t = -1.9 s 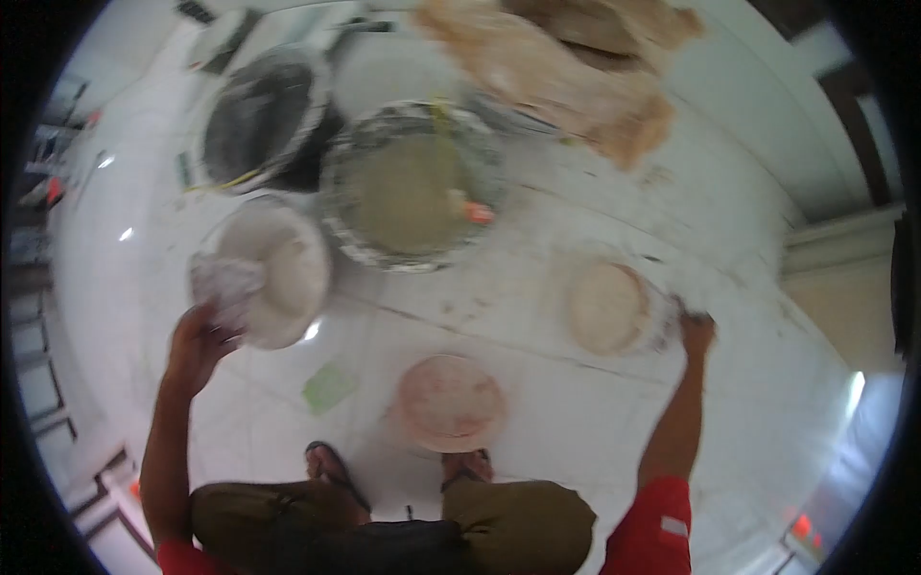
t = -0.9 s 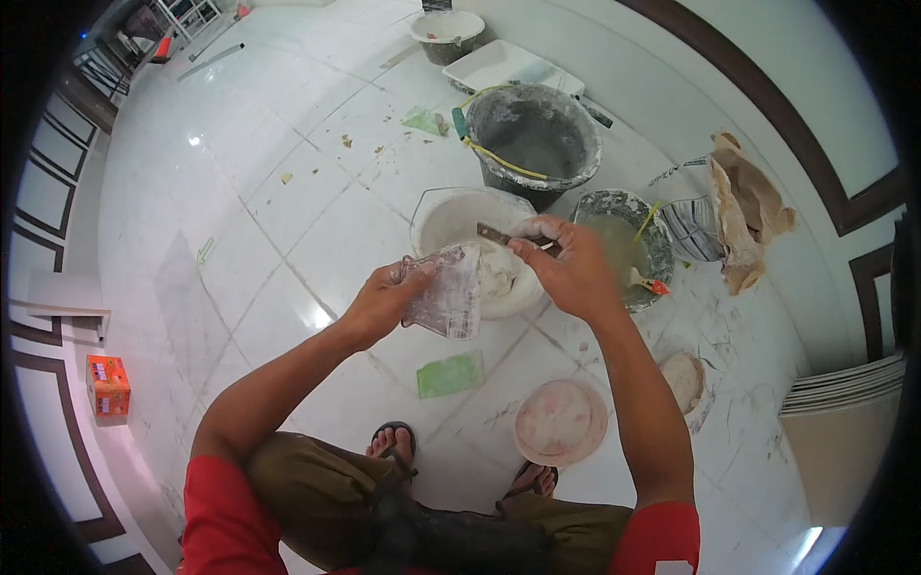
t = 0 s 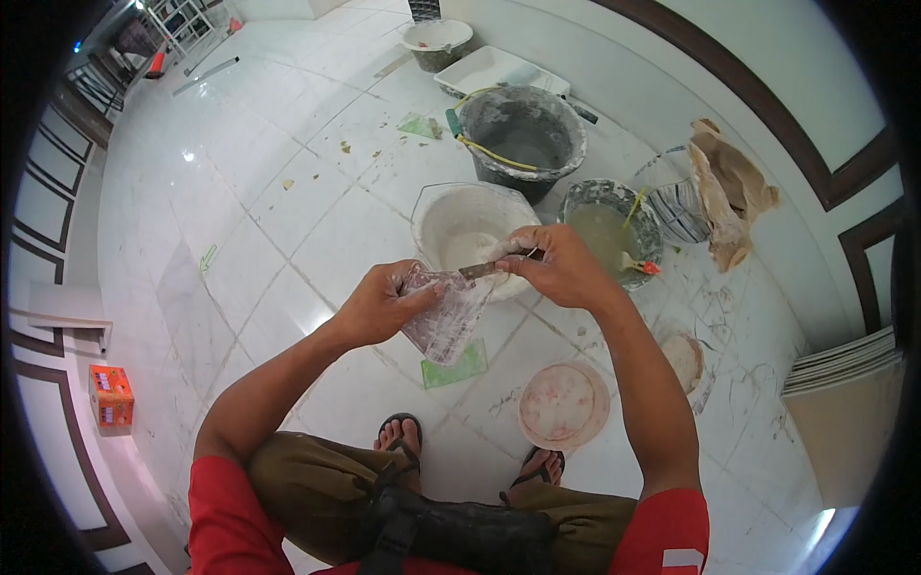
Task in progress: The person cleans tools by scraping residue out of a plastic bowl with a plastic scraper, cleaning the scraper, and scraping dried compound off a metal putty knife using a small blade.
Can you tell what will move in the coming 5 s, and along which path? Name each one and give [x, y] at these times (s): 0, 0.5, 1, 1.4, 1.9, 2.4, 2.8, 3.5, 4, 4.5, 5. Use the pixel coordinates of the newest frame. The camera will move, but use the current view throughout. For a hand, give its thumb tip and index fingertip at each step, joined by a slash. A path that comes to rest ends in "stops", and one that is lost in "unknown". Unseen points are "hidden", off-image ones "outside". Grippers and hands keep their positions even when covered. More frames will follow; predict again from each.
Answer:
red plastic scraper caked with white compound: [445, 312] [449, 316] [444, 316] [444, 319] [438, 308] [453, 249] [454, 243] [456, 246] [441, 230] [448, 236] [446, 246]
small metal blade: [486, 267] [495, 270] [493, 273] [487, 278] [490, 267] [503, 236] [497, 233] [503, 218] [477, 284] [513, 230] [510, 231]
left hand: [442, 288]/[436, 297] [444, 293]/[441, 295] [439, 290]/[442, 293] [445, 289]/[443, 294] [439, 276]/[434, 281] [450, 216]/[445, 223] [446, 212]/[446, 223] [453, 219]/[449, 230] [433, 204]/[430, 214] [428, 246]/[436, 235] [435, 248]/[438, 217]
right hand: [505, 266]/[498, 260] [513, 271]/[508, 264] [513, 273]/[508, 263] [507, 281]/[504, 273] [516, 269]/[508, 263] [511, 246]/[510, 238] [507, 244]/[506, 236] [509, 225]/[508, 217] [486, 286]/[484, 280] [518, 243]/[519, 240] [522, 242]/[522, 232]

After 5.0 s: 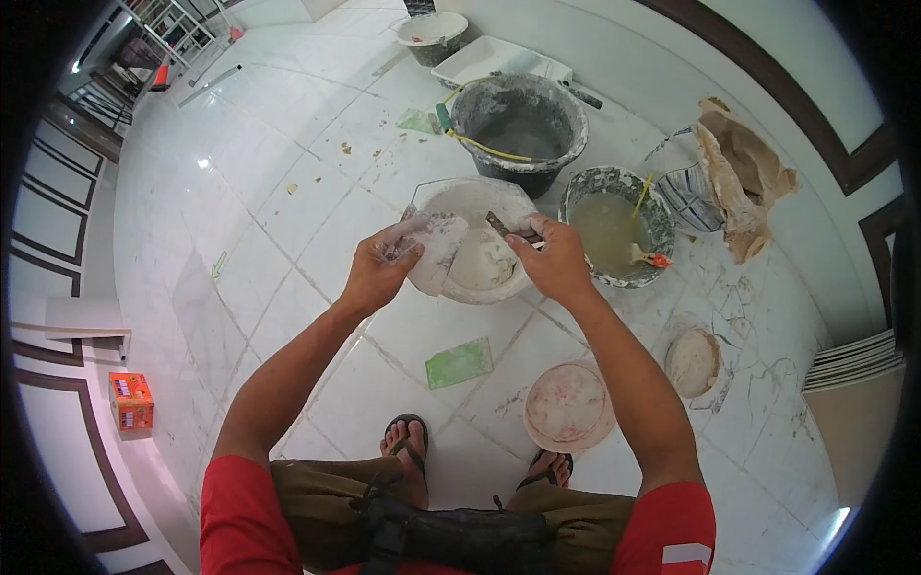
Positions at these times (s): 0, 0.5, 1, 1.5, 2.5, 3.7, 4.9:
red plastic scraper caked with white compound: [433, 247] [452, 239] [449, 233] [449, 229] [438, 223] [446, 222] [438, 221]
small metal blade: [501, 229] [479, 245] [480, 245] [480, 251] [457, 248] [469, 251] [467, 247]
left hand: [421, 250]/[424, 217] [430, 231]/[439, 227] [432, 225]/[442, 221] [430, 221]/[440, 215] [440, 222]/[434, 236] [443, 206]/[442, 224] [430, 217]/[442, 217]
right hand: [513, 239]/[514, 228] [492, 251]/[491, 241] [496, 255]/[494, 245] [496, 255]/[490, 248] [467, 254]/[468, 246] [483, 256]/[478, 245] [471, 259]/[480, 256]

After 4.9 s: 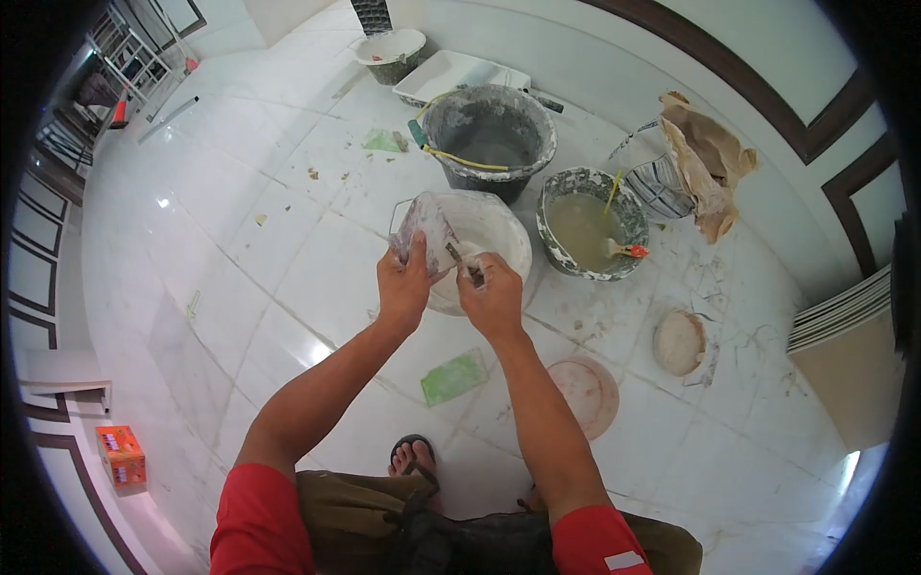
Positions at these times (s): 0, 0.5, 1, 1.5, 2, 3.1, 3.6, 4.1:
red plastic scraper caked with white compound: [427, 236] [417, 243] [421, 246] [423, 243] [422, 245] [410, 240] stops
left hand: [421, 233]/[430, 232] [413, 247]/[419, 244] [410, 243]/[417, 240] [424, 248]/[428, 244] [424, 251]/[428, 246] [423, 258]/[425, 252] [407, 251]/[409, 247] [408, 250]/[412, 245]
right hand: [464, 270]/[472, 267] [454, 276]/[462, 272] [480, 265]/[486, 267] [468, 274]/[476, 266] [470, 274]/[471, 274] [458, 273]/[457, 285] stops

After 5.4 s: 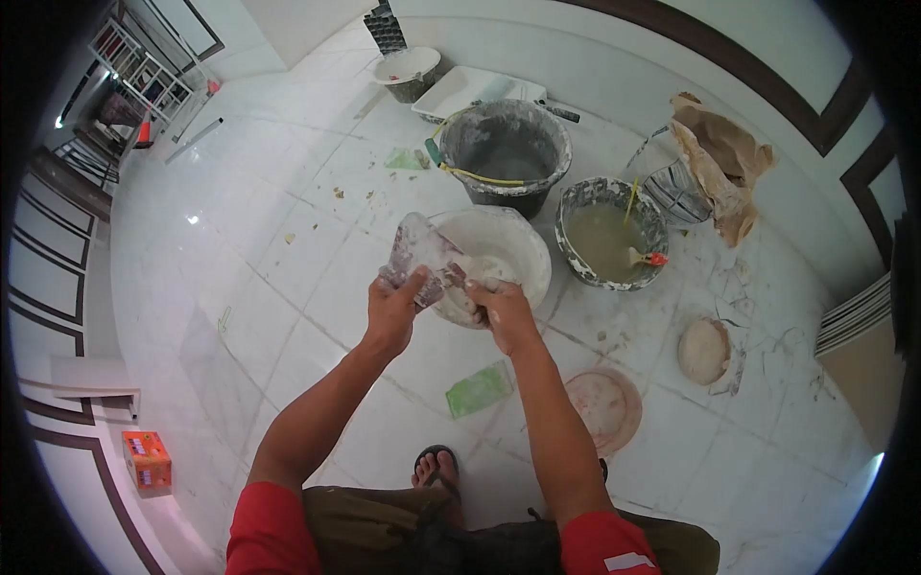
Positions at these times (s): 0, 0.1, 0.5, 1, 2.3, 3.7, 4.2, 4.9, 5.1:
small metal blade: [462, 277] [468, 277] [470, 276] [459, 284] [466, 286] [467, 288] [481, 285] [487, 288] [474, 286]
right hand: [469, 282]/[468, 294] [480, 276]/[477, 288] [485, 276]/[484, 288] [465, 288]/[463, 298] [479, 280]/[478, 294] [484, 279]/[481, 292] [490, 280]/[488, 295] [499, 282]/[496, 294] [484, 284]/[482, 296]

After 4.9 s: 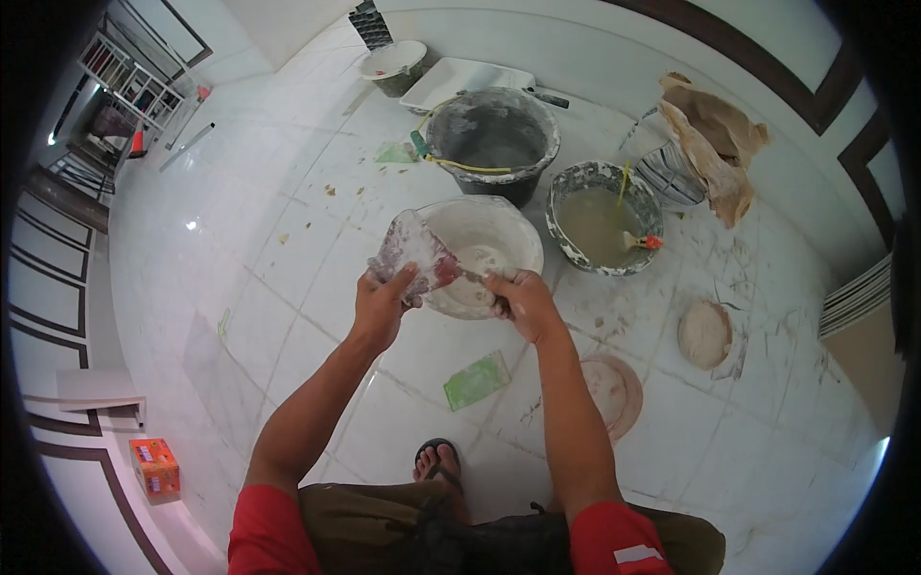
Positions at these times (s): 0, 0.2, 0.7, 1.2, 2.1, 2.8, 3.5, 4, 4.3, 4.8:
red plastic scraper caked with white compound: [416, 254] [419, 255] [421, 257] [436, 254] [427, 259] [423, 263] [421, 263] [418, 263] [414, 257] [421, 250]
small metal blade: [476, 279] [462, 277] [485, 266] [478, 270] [453, 278] [472, 268] [467, 266] [468, 264] [467, 271] [440, 289]
right hand: [488, 272]/[486, 284] [473, 274]/[471, 286] [491, 267]/[487, 281] [491, 272]/[484, 279] [461, 281]/[461, 295] [474, 274]/[473, 286] [471, 272]/[469, 284] [476, 268]/[471, 280] [476, 270]/[471, 284] [440, 291]/[441, 308]

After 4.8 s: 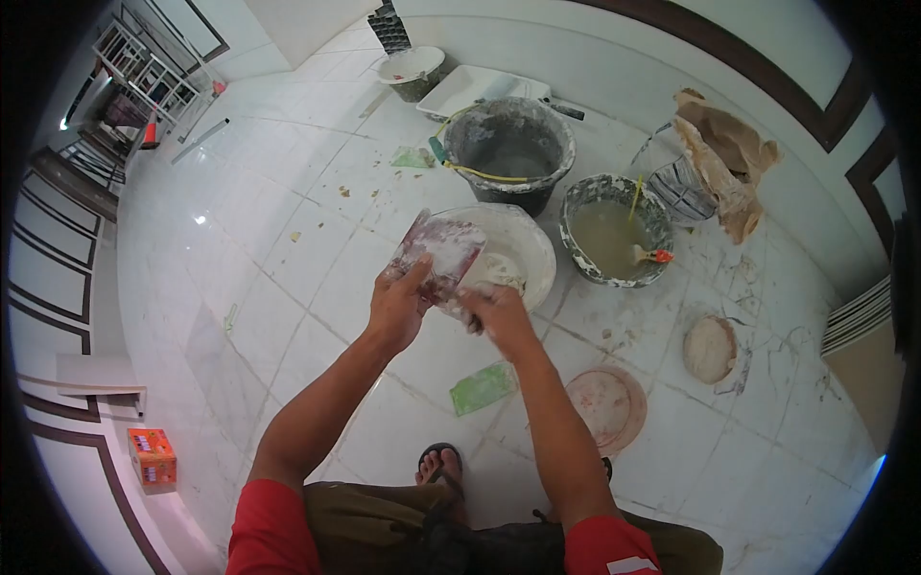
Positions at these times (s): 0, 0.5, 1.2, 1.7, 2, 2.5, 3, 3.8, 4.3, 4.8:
red plastic scraper caked with white compound: [439, 254] [446, 259] [448, 270] [445, 270] [446, 271] [449, 261] [457, 259] [459, 259] [469, 264] [442, 250]
small metal blade: [455, 293] [474, 279] [485, 269] [495, 267] [475, 277] [496, 274] [462, 308] [464, 306] [493, 294] [464, 296]
left hand: [426, 256]/[436, 252] [433, 258]/[443, 252] [436, 264]/[447, 262] [433, 264]/[442, 260] [434, 263]/[443, 260] [425, 255]/[445, 254] [434, 263]/[442, 258] [434, 262]/[445, 255] [444, 265]/[455, 259] [435, 263]/[440, 264]
right hand: [456, 296]/[455, 313] [483, 275]/[480, 292] [497, 271]/[492, 287] [505, 269]/[499, 287] [496, 274]/[491, 291] [509, 272]/[501, 288] [473, 309]/[475, 326] [479, 305]/[482, 323] [490, 299]/[494, 314] [478, 296]/[470, 308]

